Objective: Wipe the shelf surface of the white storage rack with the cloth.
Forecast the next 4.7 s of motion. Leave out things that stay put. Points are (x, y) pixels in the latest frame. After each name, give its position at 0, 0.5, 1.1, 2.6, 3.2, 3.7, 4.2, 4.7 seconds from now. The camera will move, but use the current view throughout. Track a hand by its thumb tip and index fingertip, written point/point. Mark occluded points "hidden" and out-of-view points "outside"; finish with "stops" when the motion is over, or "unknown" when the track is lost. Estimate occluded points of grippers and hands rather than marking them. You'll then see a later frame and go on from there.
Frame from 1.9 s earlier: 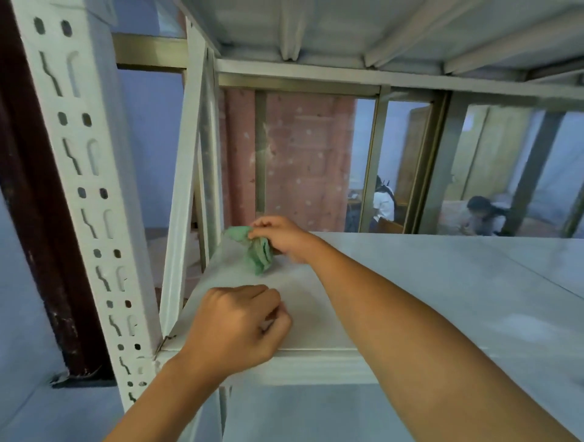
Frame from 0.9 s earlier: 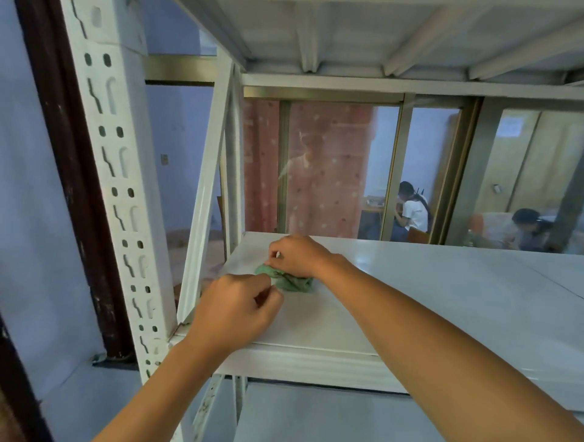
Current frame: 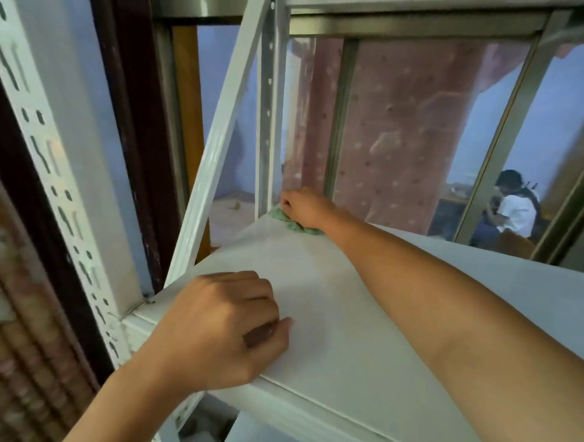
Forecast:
green cloth: (296, 221) (254, 365) (368, 272) (579, 286) outside outside outside outside
left hand: (288, 311)/(257, 333) (200, 264)/(219, 284) (320, 291)/(312, 296) outside outside outside outside outside
right hand: (286, 203)/(289, 209) (213, 320)/(236, 330) (354, 249)/(364, 255) (580, 265)/(578, 268) outside outside outside outside

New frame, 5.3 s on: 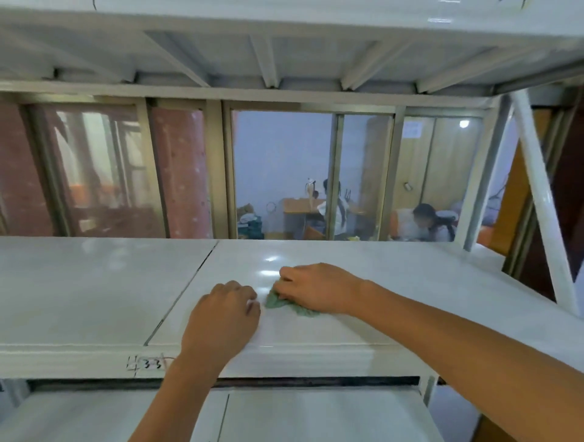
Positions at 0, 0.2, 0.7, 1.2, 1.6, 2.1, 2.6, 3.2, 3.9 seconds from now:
green cloth: (289, 303) (287, 277) (293, 255) (302, 292) (360, 329) (347, 248) (381, 260) (483, 329) (427, 246)
left hand: (253, 298)/(256, 296) (255, 298)/(261, 294) (247, 299)/(245, 311) (258, 295)/(256, 302) (338, 297)/(338, 298) (335, 295)/(335, 305) (360, 296)/(363, 303) (454, 310)/(453, 314) (443, 315)/(446, 321)
right hand: (291, 296)/(285, 288) (281, 272)/(286, 255) (291, 246)/(299, 245) (300, 281)/(322, 291) (369, 320)/(372, 324) (359, 243)/(359, 245) (391, 261)/(398, 265) (498, 324)/(495, 326) (436, 245)/(443, 247)

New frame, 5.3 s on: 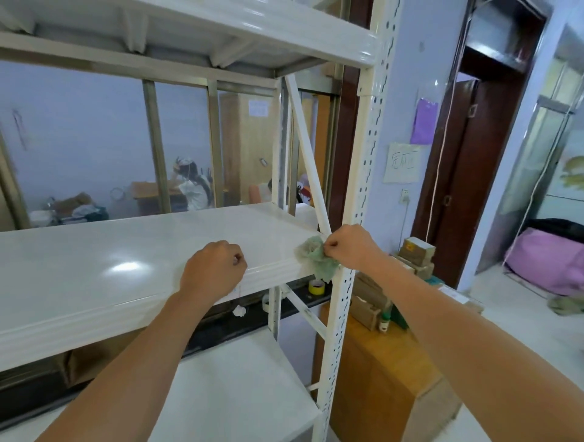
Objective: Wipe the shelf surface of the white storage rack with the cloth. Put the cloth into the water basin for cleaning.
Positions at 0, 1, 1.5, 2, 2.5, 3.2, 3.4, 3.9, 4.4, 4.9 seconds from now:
green cloth: (318, 257) outside outside outside outside (337, 324) (463, 337) (545, 321) (535, 314) (530, 388)
left hand: (238, 259)/(241, 266) outside outside outside outside (305, 260)/(312, 290) (436, 267)/(433, 299) (518, 271)/(524, 293) (521, 285)/(509, 301) (514, 364)/(521, 368)
right hand: (324, 248)/(330, 258) outside outside outside outside (386, 284)/(365, 292) (534, 291)/(491, 316) (557, 342)/outside (542, 325)/(562, 316) (542, 395)/(551, 392)

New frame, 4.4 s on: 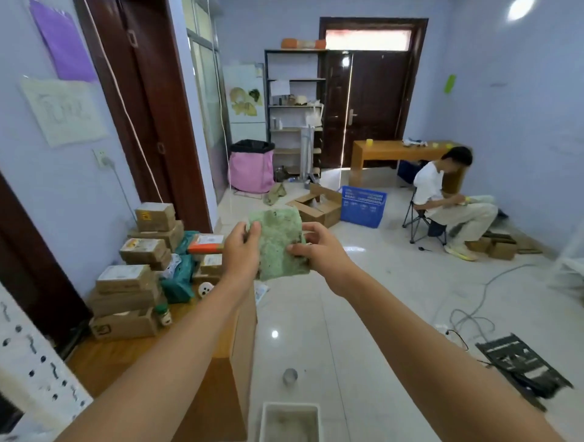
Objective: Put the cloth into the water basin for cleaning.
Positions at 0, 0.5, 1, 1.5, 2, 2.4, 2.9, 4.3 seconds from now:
green cloth: (278, 242) (291, 286) (288, 353) (288, 422) (289, 428) (291, 436) stops
left hand: (257, 221)/(256, 242) (276, 276)/(281, 276) (278, 349)/(279, 353) (281, 426)/(280, 426) (281, 432)/(281, 428) outside/(286, 436) outside outside/(276, 441)
right hand: (287, 250)/(293, 231) (299, 286)/(301, 278) (298, 354)/(296, 350) (297, 418)/(293, 413) (300, 435)/(295, 427) outside outside outside/(298, 437)

